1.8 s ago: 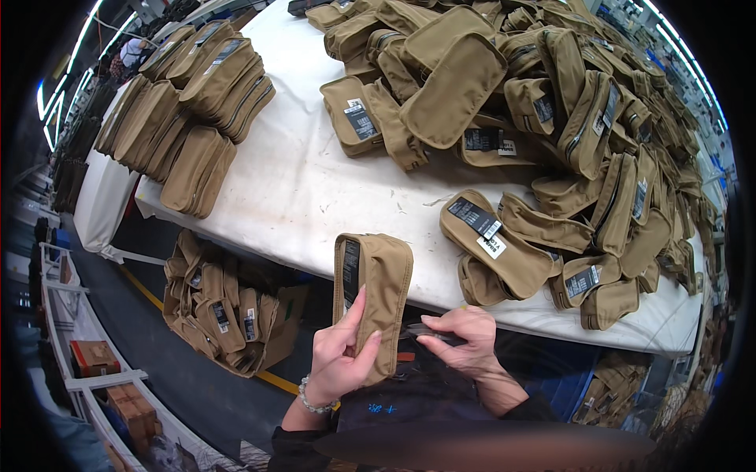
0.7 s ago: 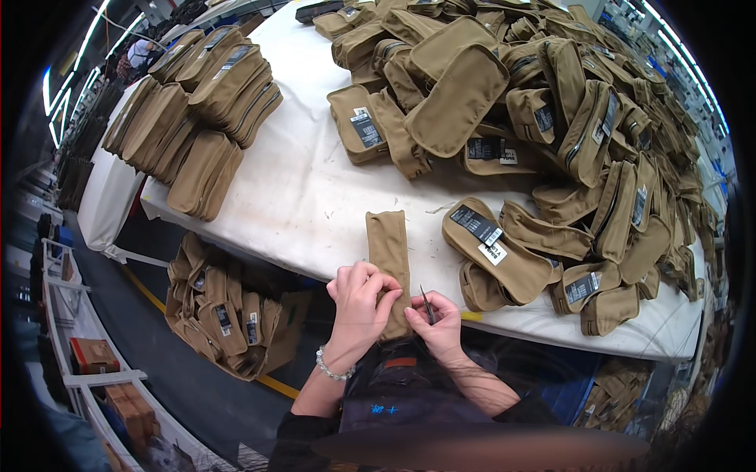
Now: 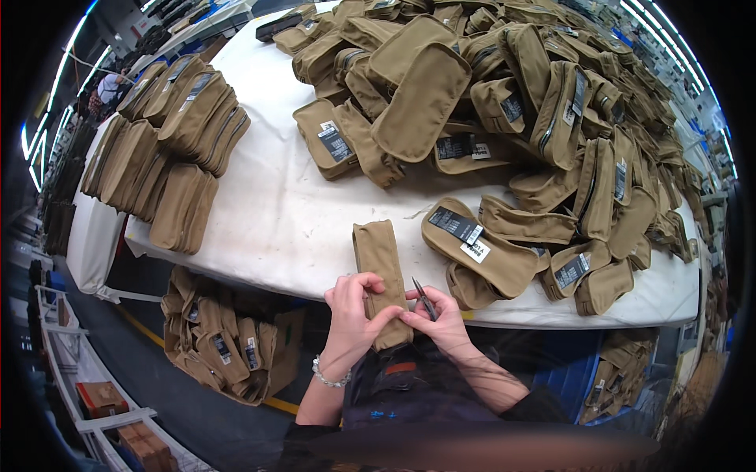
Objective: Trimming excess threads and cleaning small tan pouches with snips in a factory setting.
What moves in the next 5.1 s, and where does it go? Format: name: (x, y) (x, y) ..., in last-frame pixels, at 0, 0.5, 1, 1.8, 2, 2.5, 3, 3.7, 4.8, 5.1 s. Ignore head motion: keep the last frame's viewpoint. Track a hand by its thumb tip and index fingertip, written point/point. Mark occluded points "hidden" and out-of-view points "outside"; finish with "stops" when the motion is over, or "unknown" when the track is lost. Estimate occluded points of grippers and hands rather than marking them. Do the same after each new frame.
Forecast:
metal thread snips: (425, 301) (417, 311) (414, 302) (413, 292) (411, 290) (410, 288) (411, 288) (424, 288) stops
left hand: (391, 301)/(382, 292) (380, 301)/(379, 298) (377, 299)/(373, 298) (389, 321)/(375, 322) (398, 335)/(368, 329) (398, 334)/(363, 329) (398, 334)/(363, 329) (371, 372)/(350, 367) (394, 356)/(385, 314) (357, 411)/(373, 386)
right hand: (400, 316)/(401, 297) (393, 326)/(391, 305) (405, 305)/(410, 284) (411, 301)/(414, 285) (407, 299)/(410, 283) (406, 298)/(412, 284) (409, 294)/(412, 282) (395, 304)/(413, 295) stops

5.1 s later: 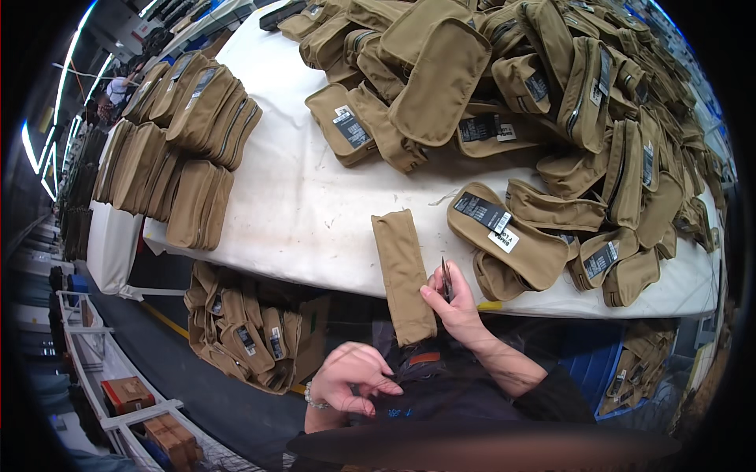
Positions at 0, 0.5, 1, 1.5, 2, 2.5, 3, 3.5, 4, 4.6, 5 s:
tan zippered pouch: (404, 277) (392, 277) (383, 280) stops
metal thread snips: (446, 281) (416, 286) (394, 272) (395, 273) (400, 262) (398, 269) (394, 265) (399, 267) (382, 266) stops
left hand: (381, 409)/(397, 383) (392, 306)/(372, 300) (370, 278)/(360, 284) (367, 272)/(365, 283) (371, 255)/(366, 258) (364, 257)/(365, 259) (368, 263)/(365, 252) (366, 259)/(362, 258) (357, 259)/(355, 259) (356, 260)/(355, 261) (355, 262)/(355, 266)
right hand: (420, 291)/(435, 286) (407, 296)/(405, 295) (387, 279)/(383, 250) (395, 279)/(387, 257) (398, 267)/(388, 241) (393, 272)/(388, 248) (392, 269)/(386, 247) (393, 270)/(393, 251) (380, 270)/(380, 254) stops

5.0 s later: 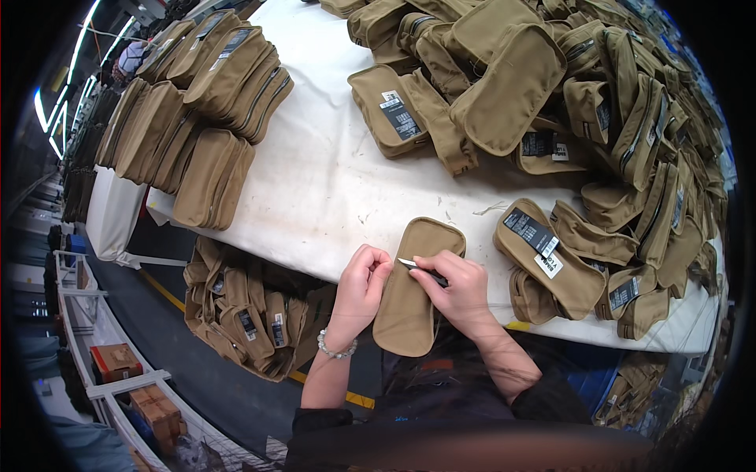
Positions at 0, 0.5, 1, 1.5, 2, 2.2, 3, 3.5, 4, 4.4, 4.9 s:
metal thread snips: (422, 271) (414, 284) (416, 284) (478, 272) (475, 291) (453, 288) (418, 294) stops
left hand: (387, 264)/(386, 267) (387, 264)/(388, 268) (393, 271)/(391, 272) (380, 382)/(377, 368) (367, 295)/(366, 297) (390, 295)/(387, 287) (395, 299)/(395, 290) unknown
right hand: (413, 274)/(418, 265) (408, 288)/(415, 274) (406, 287)/(414, 278) (470, 280)/(472, 258) (439, 303)/(465, 288) (434, 296)/(446, 267) (419, 297)/(410, 276) (420, 296)/(411, 274) (421, 296)/(409, 274) (418, 293)/(412, 273) (417, 295)/(416, 276)

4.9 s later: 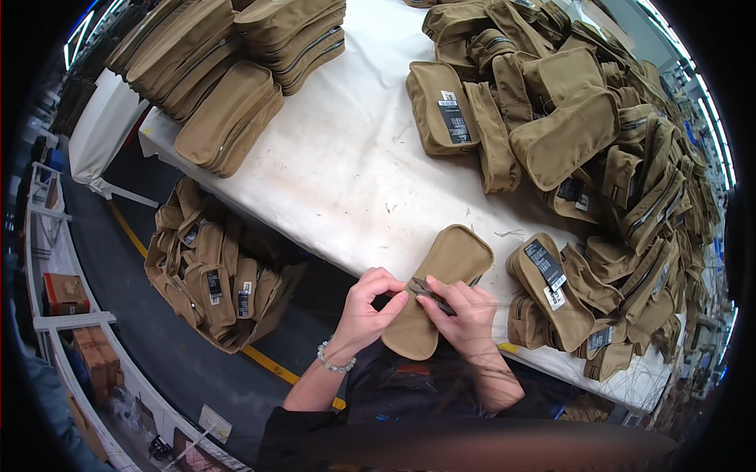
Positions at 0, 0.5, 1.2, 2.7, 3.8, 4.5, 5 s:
metal thread snips: (430, 295) (430, 296) (431, 297) (431, 296) (471, 284) (448, 325) (464, 316)
right hand: (423, 299)/(431, 279) (423, 297)/(431, 287) (423, 300)/(433, 287) (420, 299)/(430, 286) (470, 289)/(465, 280) (411, 336)/(441, 328) (437, 322)/(456, 321)

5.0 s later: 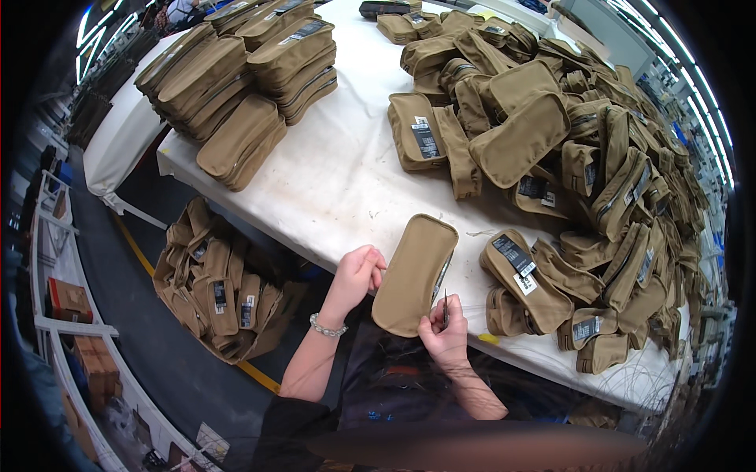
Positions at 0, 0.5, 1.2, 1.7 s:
tan zippered pouch: (415, 275) (414, 277) (404, 271) (411, 305)
metal thread snips: (445, 310) (438, 321) (433, 331) (457, 313)
left hand: (378, 252)/(379, 268) (395, 260)/(380, 274) (378, 258)/(375, 259) (390, 287)/(397, 284)
right hand: (421, 317)/(438, 314) (413, 322)/(431, 323) (407, 332)/(424, 327) (418, 310)/(443, 313)

